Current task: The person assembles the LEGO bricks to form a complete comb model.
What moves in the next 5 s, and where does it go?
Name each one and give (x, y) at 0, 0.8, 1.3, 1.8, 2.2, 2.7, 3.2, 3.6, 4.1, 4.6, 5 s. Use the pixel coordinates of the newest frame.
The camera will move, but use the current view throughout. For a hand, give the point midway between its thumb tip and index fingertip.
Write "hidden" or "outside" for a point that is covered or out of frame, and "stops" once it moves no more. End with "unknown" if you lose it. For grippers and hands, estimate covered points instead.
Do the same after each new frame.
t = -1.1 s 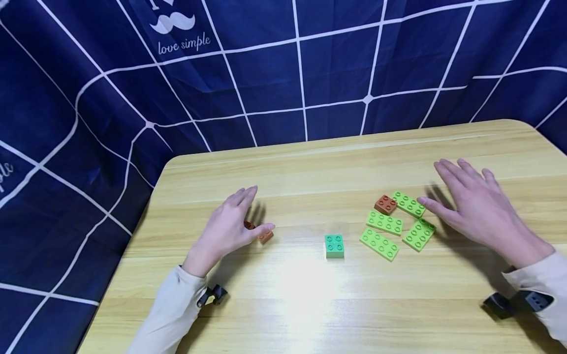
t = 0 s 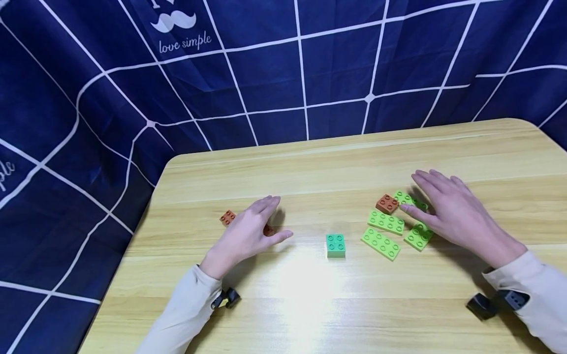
left hand: (293, 217) (324, 233) (340, 241) (343, 248) stops
right hand: (419, 191) (407, 200) (403, 203) (397, 203) (397, 203) (397, 203) (396, 202) (393, 202) (395, 202) (391, 202) (386, 205)

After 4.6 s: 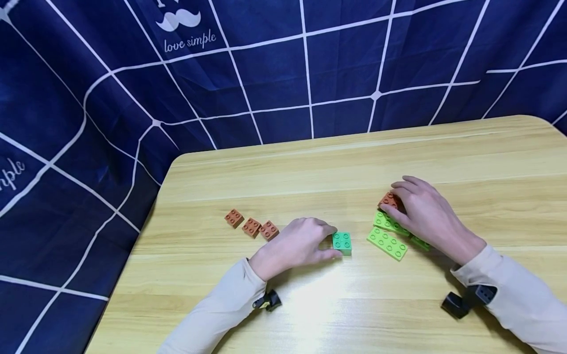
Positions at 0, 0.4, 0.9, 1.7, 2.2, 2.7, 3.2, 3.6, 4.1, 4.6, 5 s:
brown 2x2 brick: (389, 203) (385, 203) (381, 206) (373, 214) (369, 219) (364, 223) (362, 226) (361, 228) (360, 228) (353, 233) (351, 235)
right hand: (398, 201) (392, 205) (391, 205) (381, 213) (378, 219) (374, 223) (367, 227) (369, 228) (365, 229) (359, 236) (357, 237)

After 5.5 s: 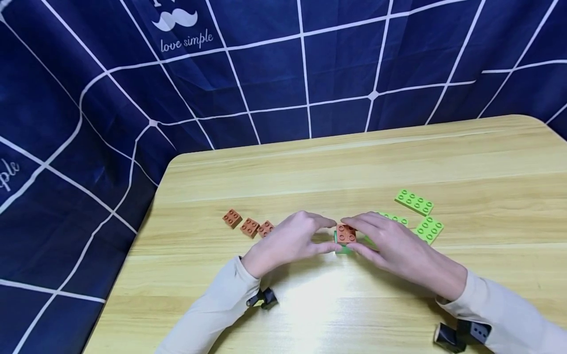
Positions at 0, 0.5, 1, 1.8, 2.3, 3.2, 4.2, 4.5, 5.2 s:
right hand: (353, 234) (352, 235) (355, 235) (354, 237) (353, 235) (353, 236) (352, 236) (358, 233) (426, 196)

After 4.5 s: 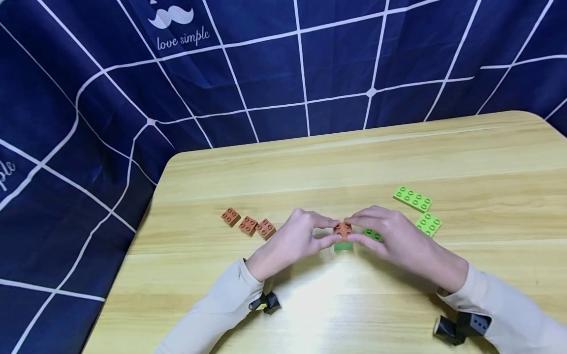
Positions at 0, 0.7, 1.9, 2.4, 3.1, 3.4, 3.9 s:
lime green 2x4 plate: (413, 199) (413, 199) (408, 194) (401, 193) (388, 200) (386, 203) (374, 213)
right hand: (356, 230) (424, 192) (422, 199) (414, 196) (401, 201) (398, 204) (386, 212)

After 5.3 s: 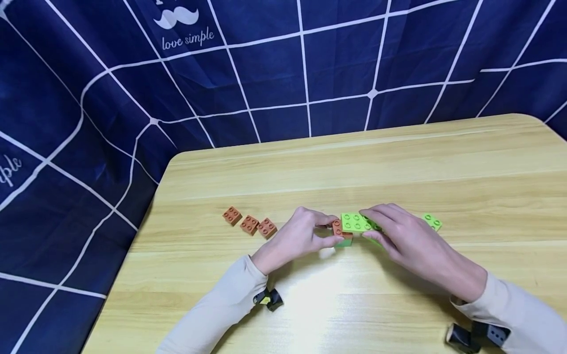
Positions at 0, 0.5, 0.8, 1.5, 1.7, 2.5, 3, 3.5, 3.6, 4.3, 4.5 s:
left hand: (351, 232) (351, 238) (351, 238) (353, 220) (352, 219) (349, 222) (349, 223) (317, 221) (299, 226) (277, 233) (281, 230)
right hand: (371, 223) (363, 226) stops

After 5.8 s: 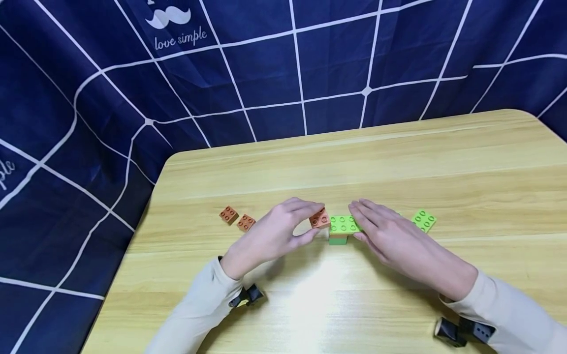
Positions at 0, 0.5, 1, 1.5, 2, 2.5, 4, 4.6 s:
brown 2x2 brick: (319, 218) (336, 223) (338, 223) (339, 220) stops
left hand: (331, 219) (346, 224) (349, 224) (349, 222) (343, 219) stops
right hand: (359, 220) (362, 222) (358, 221) (361, 216) (350, 218) stops

